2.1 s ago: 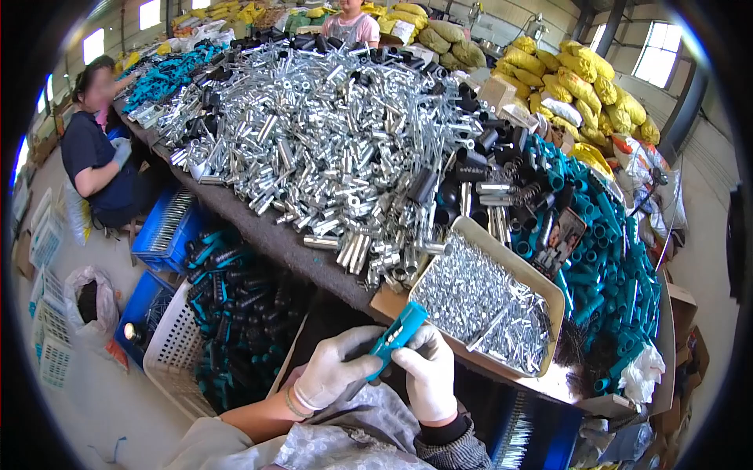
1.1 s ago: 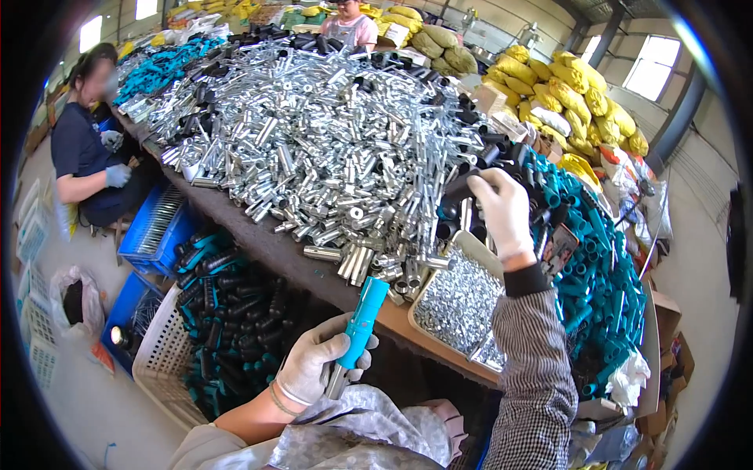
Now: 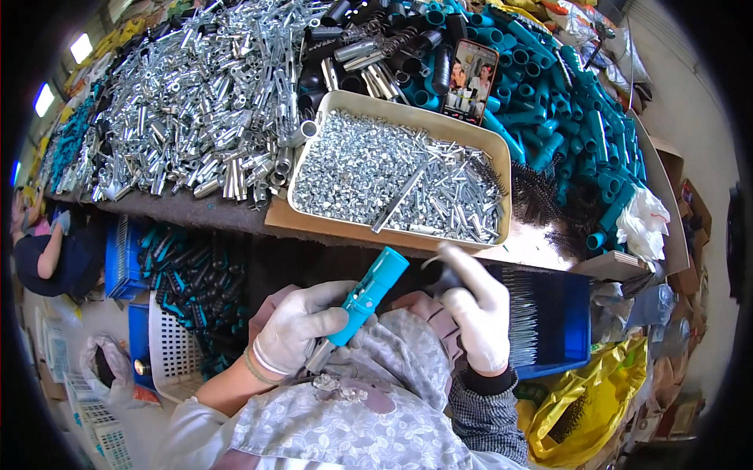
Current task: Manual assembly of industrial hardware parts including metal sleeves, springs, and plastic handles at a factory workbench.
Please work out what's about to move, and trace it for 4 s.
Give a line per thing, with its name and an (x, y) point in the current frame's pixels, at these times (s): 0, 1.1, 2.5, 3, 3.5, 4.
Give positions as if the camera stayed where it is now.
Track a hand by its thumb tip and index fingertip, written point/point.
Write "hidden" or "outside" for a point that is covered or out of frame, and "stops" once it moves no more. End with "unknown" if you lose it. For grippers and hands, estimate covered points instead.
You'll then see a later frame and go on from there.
teal tube with metal barrel: (366, 296) (377, 330) (350, 313) (344, 292) (275, 246) (283, 239)
black ribbed grip sleeve: (440, 277) (385, 328) (360, 310) (353, 289) (285, 244) (294, 236)
left hand: (349, 312)/(367, 291) (387, 358)/(389, 311) (364, 339)/(361, 290) (351, 319)/(346, 263) (297, 270)/(276, 222) (296, 260)/(286, 215)
right hand: (445, 296)/(441, 252) (485, 171)/(494, 169) (490, 155)/(495, 152) (370, 243)/(362, 240) (317, 99)/(312, 89) (336, 92)/(335, 92)

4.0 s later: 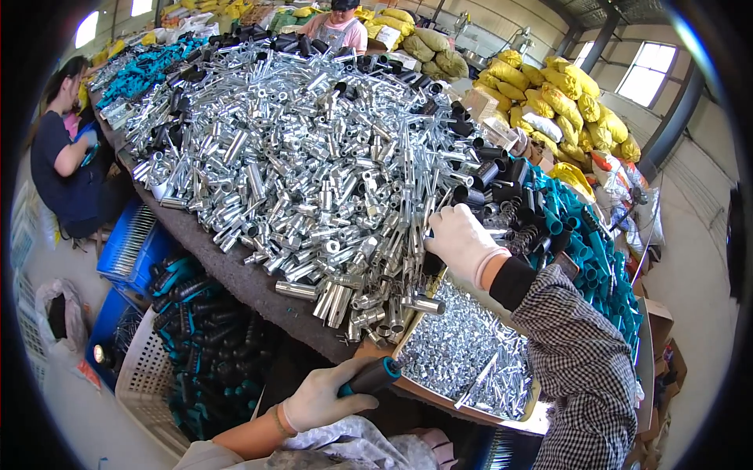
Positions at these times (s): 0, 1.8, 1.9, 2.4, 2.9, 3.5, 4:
teal tube with metal barrel: (366, 380) (390, 432) (393, 435) (382, 442) outside (378, 458) (361, 466)
black ribbed grip sleeve: (372, 377) (398, 430) (400, 434) (391, 441) outside (385, 459) (377, 469)
teal and black pistol handle: hidden (486, 402) (489, 408) (464, 431) (449, 452) outside (452, 461)
left hand: (377, 404)/(372, 357) (397, 452)/(403, 412) (396, 456)/(405, 418) (377, 460)/(393, 423) outside outside/(388, 439) outside/(377, 460)
right hand: (445, 250)/(441, 248) (491, 429)/(518, 410) (494, 435)/(520, 415) (455, 458)/(488, 419) outside outside/(415, 452) outside

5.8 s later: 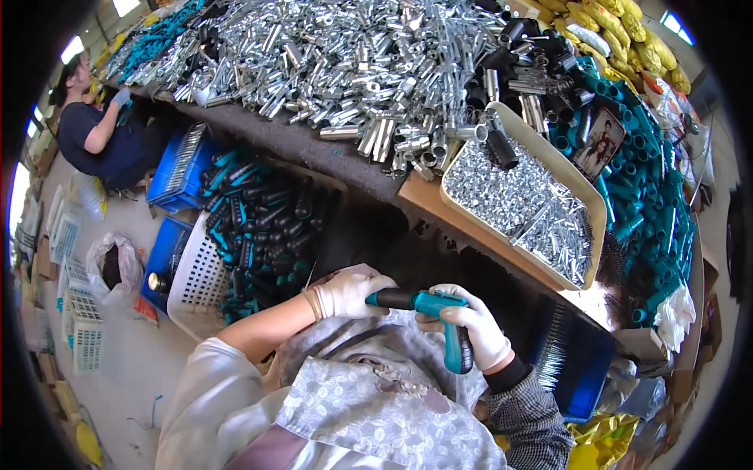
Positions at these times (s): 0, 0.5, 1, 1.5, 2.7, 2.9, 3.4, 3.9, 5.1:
teal tube with metal barrel: (384, 298) (389, 320) (405, 299) (379, 282) (421, 281) (433, 283) (433, 280) (429, 277) (448, 325)
black ribbed grip sleeve: (395, 298) (405, 325) (421, 299) (388, 280) (424, 312) (433, 322) (440, 315) hidden hidden
teal and black pistol handle: (452, 317) (509, 306) (512, 313) (457, 273) (438, 350) (435, 351) (447, 345) (500, 323) hidden
short metal nozzle: hidden hidden hidden hidden hidden hidden (401, 182) (391, 232) (415, 303)
left hand: (385, 308)/(393, 288) (372, 342)/(379, 324) (385, 306)/(392, 287) (388, 310)/(390, 291) (412, 259)/(416, 249) (401, 164)/(398, 151) (387, 177)/(386, 174) (390, 225)/(387, 227) (395, 310)/(408, 304)
right hand: (447, 311)/(432, 292) (467, 343)/(442, 332) (566, 309)/(538, 260) (495, 340)/(486, 307) (423, 290)/(407, 281) (421, 297)/(419, 285) (417, 279)/(423, 247) (414, 284)/(428, 246) (431, 331)/(420, 306)

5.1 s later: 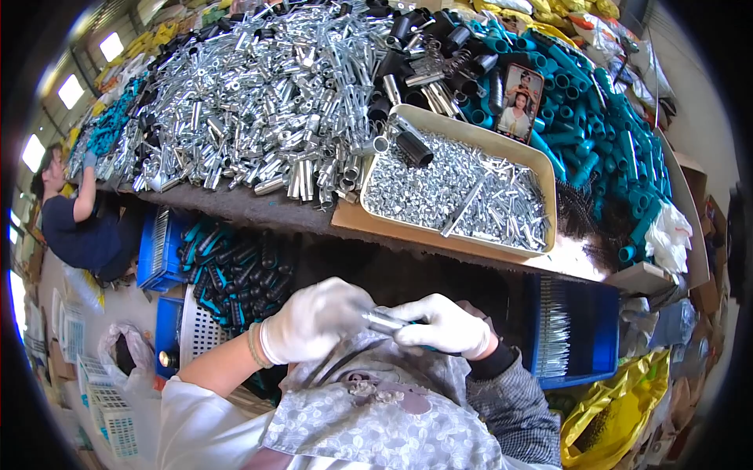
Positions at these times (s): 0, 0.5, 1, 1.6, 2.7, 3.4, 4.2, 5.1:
teal tube with metal barrel: (412, 328) (421, 324) (420, 323) (426, 306) hidden hidden hidden hidden
teal and black pistol handle: hidden (487, 324) (481, 317) hidden (388, 321) (405, 309) hidden (253, 245)
short metal nozzle: (367, 316) (353, 299) (367, 307) (446, 274) hidden hidden hidden hidden
left hand: (352, 327)/(360, 319) (347, 311)/(349, 299) (357, 325)/(367, 315) (373, 335)/(358, 268) (386, 335)/(388, 313) (419, 319)/(410, 302) (408, 319)/(404, 309) (261, 266)/(243, 236)
right hand: (395, 337)/(381, 318) (394, 333)/(389, 306) (394, 333)/(391, 304) (409, 322)/(404, 293) (406, 285)/(402, 287) (404, 289)/(405, 288) (400, 284)/(396, 282) (436, 280)/(428, 283)

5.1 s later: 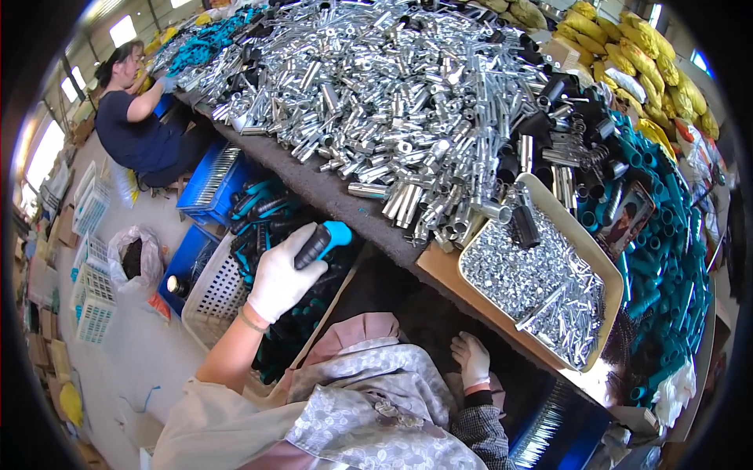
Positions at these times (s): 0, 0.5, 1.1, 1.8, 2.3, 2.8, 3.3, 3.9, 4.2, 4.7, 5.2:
wide metal sleeve: (492, 210) (492, 210) (492, 210) (543, 236) (463, 314) (425, 330) (379, 315) (380, 277) (453, 325) (444, 388) (434, 382)
slotted metal tube: hidden hidden hidden hidden (462, 137) (416, 293) (364, 302) (429, 307) (480, 360) (459, 397) (458, 389)
wide coil spring: hidden hidden hidden hidden hidden hidden hidden (482, 339) (493, 381) (467, 402) (468, 393)
left hand: (322, 266)/(316, 227) (349, 231)/(342, 222) (350, 235)/(343, 220) (470, 123)/(461, 121) (474, 130)/(466, 138) (419, 338)/(435, 300) (394, 334)/(381, 292) (377, 279)/(381, 235) (459, 329)/(460, 286) (447, 406)/(462, 390) (440, 392)/(457, 380)
right hand: (470, 337)/(460, 335) (460, 337)/(450, 334) (494, 295)/(489, 283) (551, 245)/(558, 231) (473, 301)/(460, 294) (430, 323)/(408, 311) (460, 152)/(466, 150) (496, 350)/(502, 333) (495, 390)/(502, 373) (476, 401)/(460, 400) (553, 385)/(555, 380)

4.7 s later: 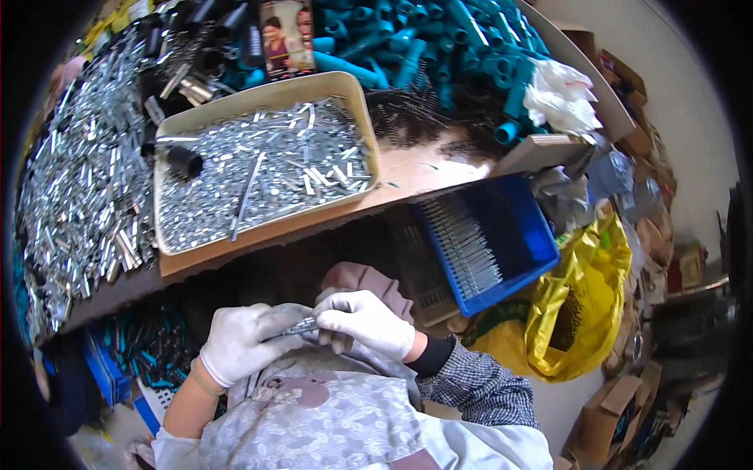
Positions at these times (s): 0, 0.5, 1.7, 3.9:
wide metal sleeve: (278, 335) (274, 335) (208, 331) (238, 345)
slotted metal tube: (302, 325) (302, 318) (218, 295) (264, 322)
wide coil spring: (315, 322) (317, 311) (221, 269) (279, 313)
left hand: (299, 345)/(296, 320) (289, 337)/(288, 314) (226, 328)/(212, 302) (260, 345)/(250, 327)
right hand: (321, 314)/(315, 324) (436, 204)/(434, 199) (275, 327)/(264, 310) (301, 334)/(285, 310)

